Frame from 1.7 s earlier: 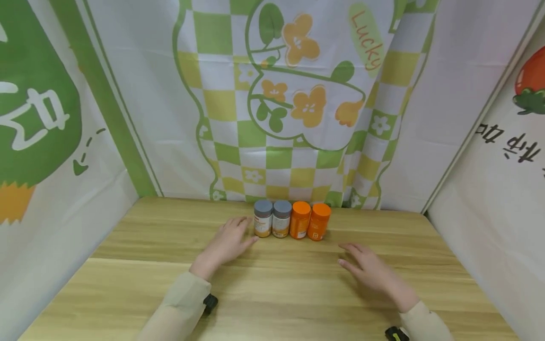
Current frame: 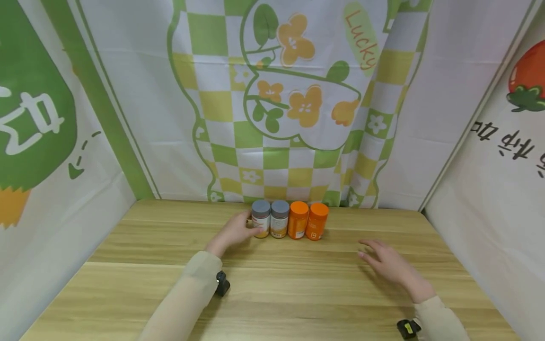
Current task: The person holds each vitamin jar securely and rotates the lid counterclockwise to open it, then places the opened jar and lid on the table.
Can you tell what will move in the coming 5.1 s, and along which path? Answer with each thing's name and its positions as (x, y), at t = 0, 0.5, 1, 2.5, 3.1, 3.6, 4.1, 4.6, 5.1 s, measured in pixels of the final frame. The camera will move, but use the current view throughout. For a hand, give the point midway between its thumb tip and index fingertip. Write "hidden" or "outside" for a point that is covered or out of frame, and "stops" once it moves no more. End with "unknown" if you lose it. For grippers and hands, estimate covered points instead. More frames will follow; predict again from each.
white-labeled vitamin jar: (261, 224) (261, 224) (260, 225) (258, 232) (265, 237) (271, 241) (275, 243) (279, 245) (285, 250)
gray jar lid with orange interior: (261, 207) (261, 208) (260, 209) (266, 218) (274, 226) (283, 230) (289, 235) (295, 239) (300, 242)
left hand: (254, 221) (257, 220) (256, 220) (254, 234) (258, 240) (265, 243) (268, 247) (273, 248) (278, 253)
right hand: (349, 244) (351, 244) (349, 243) (326, 242) (315, 241) (302, 240) (295, 237) (290, 234) (288, 233)

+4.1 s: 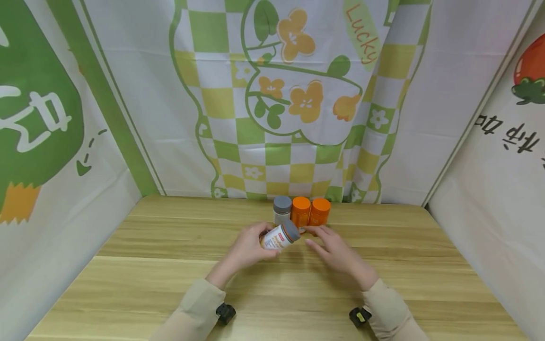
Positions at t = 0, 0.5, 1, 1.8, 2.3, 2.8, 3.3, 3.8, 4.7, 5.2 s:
white-labeled vitamin jar: (277, 238) (281, 240) (286, 245) stops
gray jar lid with orange interior: (290, 230) (296, 234) (302, 237) (305, 238) (306, 236) (307, 235) stops
left hand: (270, 242) (275, 243) (280, 247) (282, 249) (281, 247) (283, 247) stops

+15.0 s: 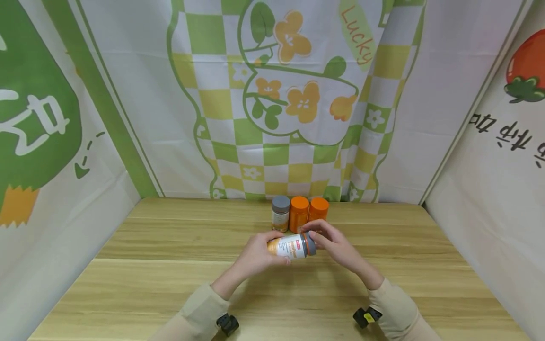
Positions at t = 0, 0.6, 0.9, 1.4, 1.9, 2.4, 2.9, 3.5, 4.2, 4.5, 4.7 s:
white-labeled vitamin jar: (288, 246) (289, 246) (288, 247) (287, 248) (287, 249) (286, 249) (286, 247) (282, 241) (271, 233) (266, 231) (264, 230)
gray jar lid with orange interior: (310, 244) (311, 245) (310, 246) (309, 245) (309, 246) (310, 246) (312, 243) (318, 240) (329, 239) (332, 237) (334, 237)
left hand: (282, 248) (281, 248) (281, 248) (281, 249) (281, 251) (280, 250) (279, 249) (273, 244) (264, 236) (261, 234) (258, 232)
right hand: (299, 229) (300, 232) (299, 235) (297, 236) (297, 241) (299, 245) (301, 241) (307, 238) (318, 237) (322, 234) (324, 233)

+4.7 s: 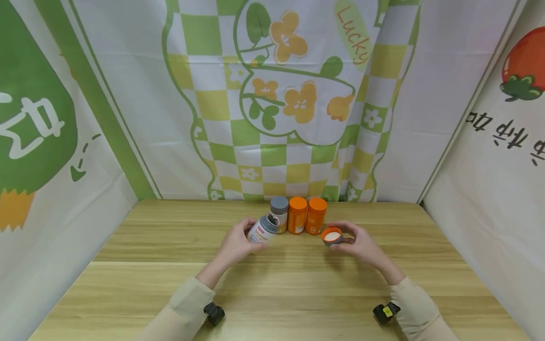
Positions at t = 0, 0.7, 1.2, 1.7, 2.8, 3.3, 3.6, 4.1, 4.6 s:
white-labeled vitamin jar: (262, 231) (251, 227) (243, 224) (236, 220) (223, 217) (221, 216) (218, 216) stops
gray jar lid with orange interior: (332, 237) (340, 234) (344, 232) (349, 231) (357, 227) (361, 227) stops
left hand: (257, 233) (247, 229) (239, 225) (232, 222) (220, 217) (216, 216) stops
right hand: (322, 233) (328, 230) (331, 230) (336, 228) (344, 224) (348, 223) stops

